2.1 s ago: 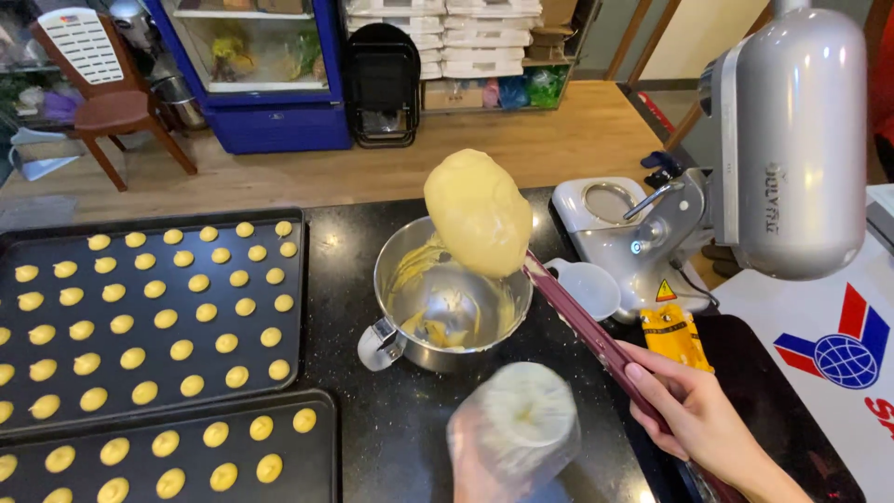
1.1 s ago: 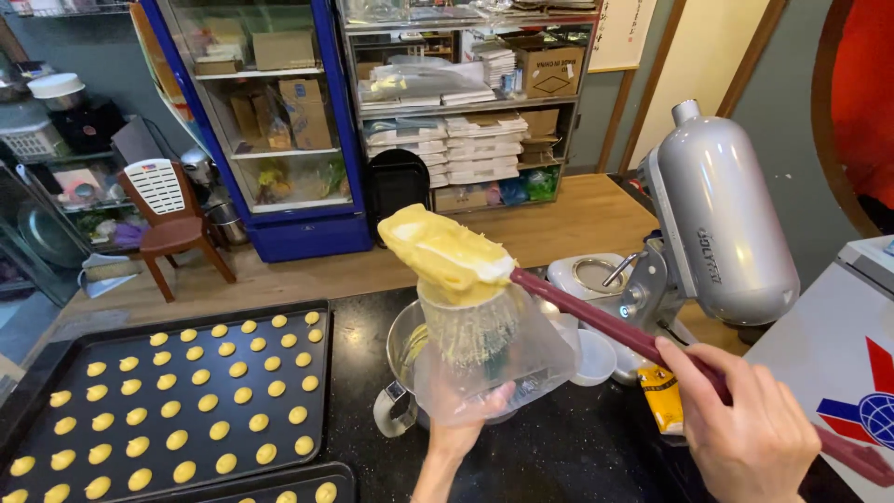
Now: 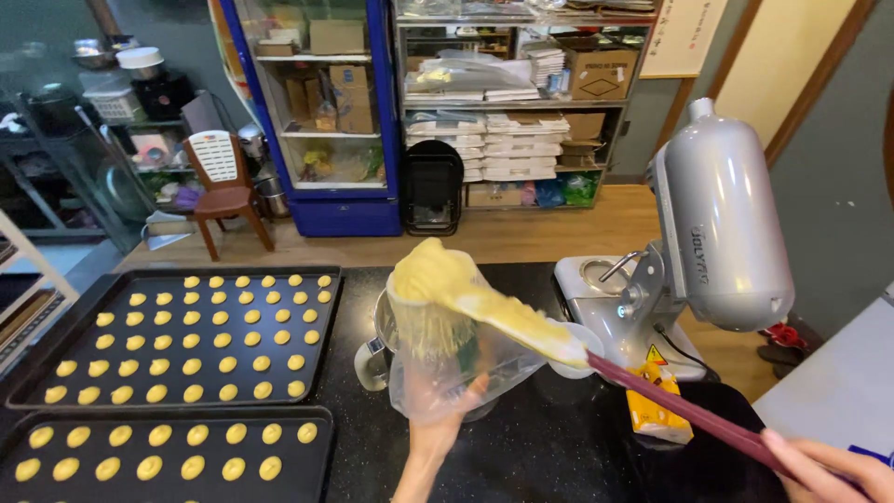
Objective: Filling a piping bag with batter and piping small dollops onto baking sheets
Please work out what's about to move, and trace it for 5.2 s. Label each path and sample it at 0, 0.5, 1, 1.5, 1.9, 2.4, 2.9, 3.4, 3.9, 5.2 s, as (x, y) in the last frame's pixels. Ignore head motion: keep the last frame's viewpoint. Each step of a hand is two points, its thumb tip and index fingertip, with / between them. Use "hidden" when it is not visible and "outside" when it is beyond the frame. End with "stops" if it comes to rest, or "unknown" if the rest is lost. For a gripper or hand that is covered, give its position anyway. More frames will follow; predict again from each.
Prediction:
maroon-handled spatula: (643, 388) (564, 291) (499, 326) (495, 314) stops
clear plastic piping bag: (444, 328) (466, 437) outside outside (414, 483) (398, 386) (348, 299) (449, 364) (249, 397) (165, 439)
tall clear plastic cup: (440, 333) (456, 445) outside (376, 487) (376, 487) (376, 487) (427, 444) (443, 447) (453, 458) (453, 458)
left hand: (487, 375)/(429, 322) (487, 483)/(423, 426) (392, 499)/(416, 494) outside (353, 426)/(398, 421) (308, 361)/(335, 352) (451, 487)/(432, 411) (459, 483)/(446, 469) (234, 485)/(258, 428) (191, 371)/(225, 384)
right hand: (767, 451)/(765, 443) (611, 322)/(598, 338) (476, 341)/(483, 313) outside (468, 502)/(465, 467) (485, 387)/(469, 354) (489, 226)/(499, 236) (544, 301)/(515, 261) (326, 309)/(300, 286) (187, 406)/(188, 393)

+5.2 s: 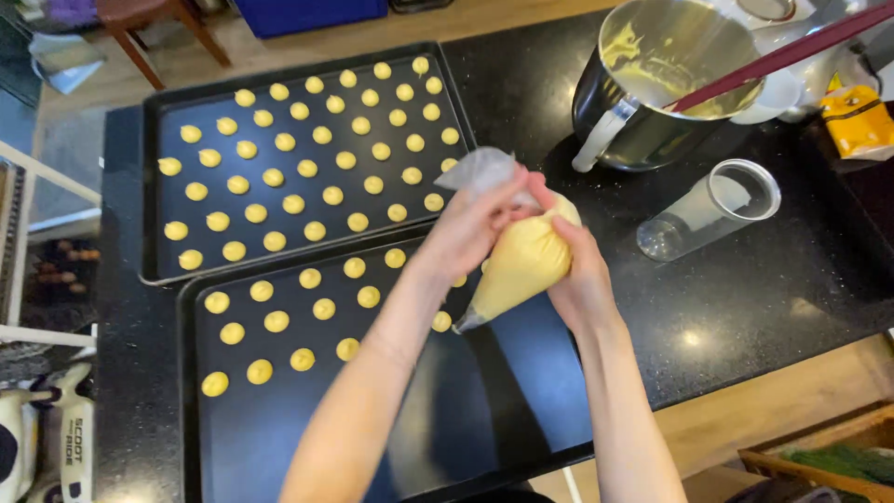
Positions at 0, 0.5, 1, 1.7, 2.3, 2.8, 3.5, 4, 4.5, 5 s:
clear plastic piping bag: (520, 251) (541, 303) (542, 308) (550, 311) (557, 299) (593, 288) (593, 301) (597, 293) (613, 295) (648, 289)
left hand: (528, 168)/(543, 181) (514, 349)/(530, 357) (512, 323)/(547, 307) (514, 327)/(545, 311) (521, 320)/(546, 301) (559, 308)/(582, 288) (557, 309)/(598, 298) (557, 307)/(591, 294) (580, 310)/(597, 296) (638, 284)/(618, 267)
right hand: (552, 209)/(522, 198) (544, 285)/(552, 276) (549, 282)/(552, 292) (571, 282)/(565, 297) (592, 271)/(634, 272) (629, 264)/(620, 276) (622, 268)/(614, 297) (635, 261)/(628, 282) (655, 267)/(644, 285) (714, 277)/(695, 254)

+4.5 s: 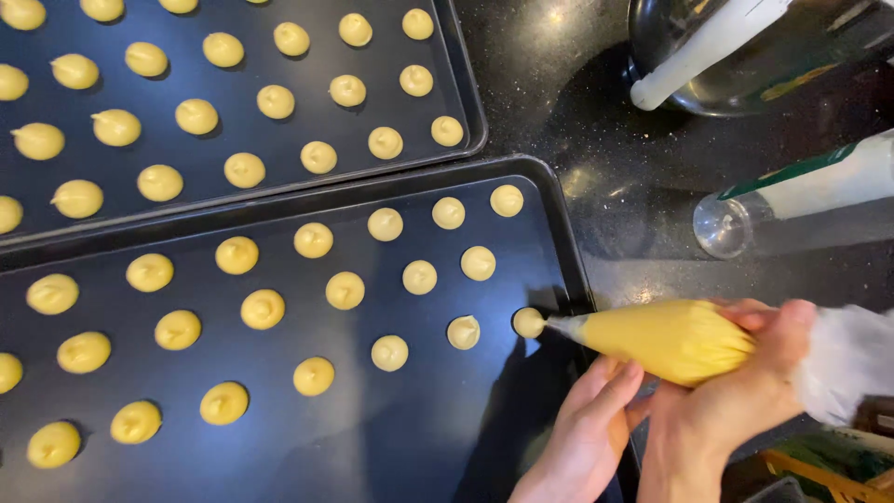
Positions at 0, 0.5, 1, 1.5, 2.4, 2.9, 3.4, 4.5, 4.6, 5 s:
clear plastic piping bag: (691, 342) (864, 409) outside outside outside outside outside outside outside outside
left hand: (631, 365)/(650, 332) outside/(808, 356) outside outside outside outside outside outside outside outside
right hand: (789, 308)/(757, 337) outside outside outside outside outside outside outside outside outside

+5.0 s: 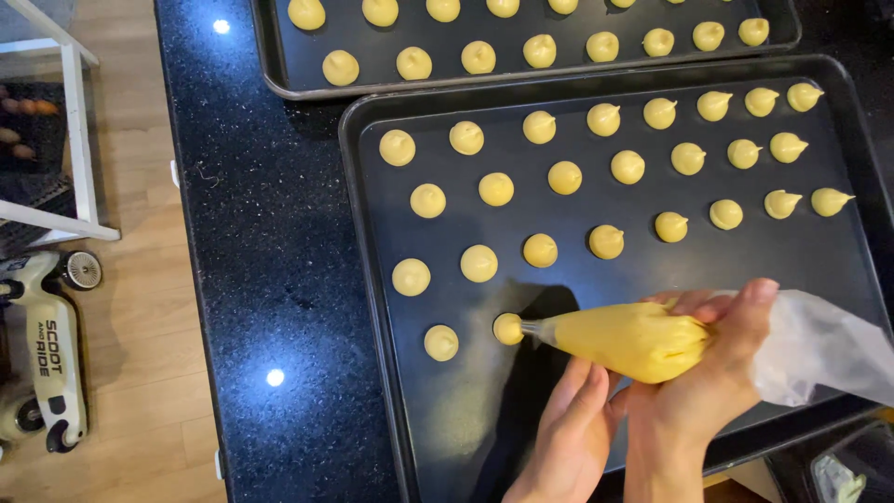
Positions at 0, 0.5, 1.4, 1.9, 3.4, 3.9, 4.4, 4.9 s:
clear plastic piping bag: (654, 341) (740, 343) (734, 342) (738, 339) (832, 303) outside (860, 306) (867, 303)
left hand: (600, 369)/(630, 313) (658, 343)/(694, 314) (647, 340)/(694, 313) (669, 354)/(695, 321) (743, 326)/(754, 283) (826, 327)/(830, 290) (774, 307)/(811, 286) (785, 306)/(825, 284)
right hand: (773, 293)/(707, 326) outside/(807, 335) (877, 290)/(793, 326) (879, 296)/(801, 324) outside/(892, 281) outside outside outside

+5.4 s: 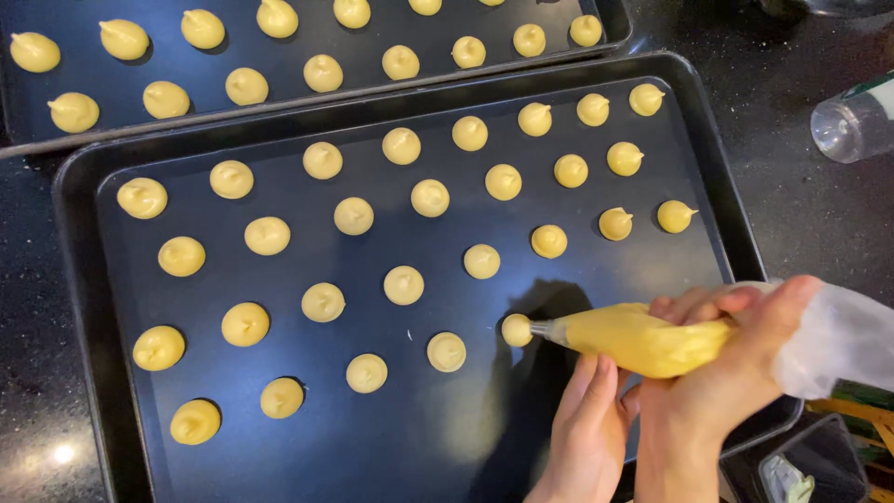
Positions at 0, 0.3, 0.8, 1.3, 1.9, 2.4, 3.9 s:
clear plastic piping bag: (664, 342) (752, 336) (723, 326) (723, 321) (815, 316) (785, 311) (842, 293)
left hand: (604, 357)/(627, 314) (681, 353)/(710, 309) (641, 323)/(687, 300) (637, 324)/(680, 303) (723, 326)/(737, 289) (708, 314)/(751, 299) (762, 297)/(800, 286)
right hand: (812, 292)/(729, 310) (893, 290)/(851, 317) (868, 266)/(779, 307) (893, 260)/(785, 291) outside outside/(850, 290) outside

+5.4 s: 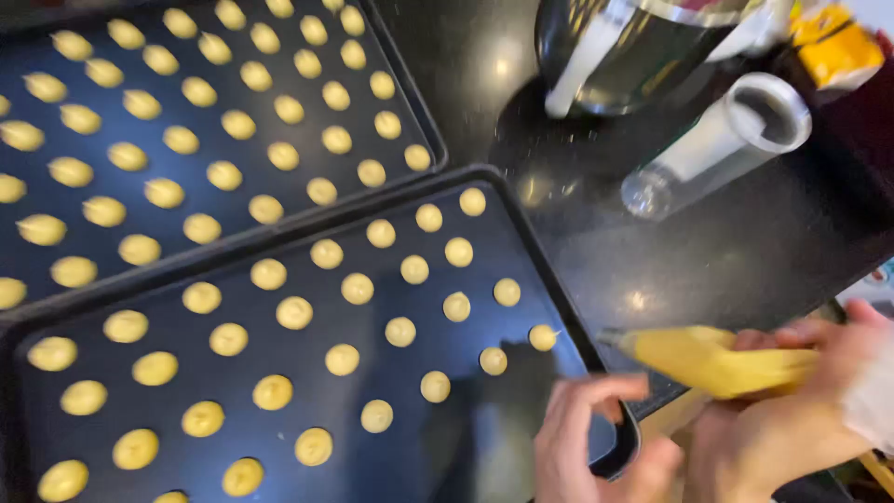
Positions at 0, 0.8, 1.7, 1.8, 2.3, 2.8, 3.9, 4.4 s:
clear plastic piping bag: (726, 363) hidden outside outside outside outside outside outside

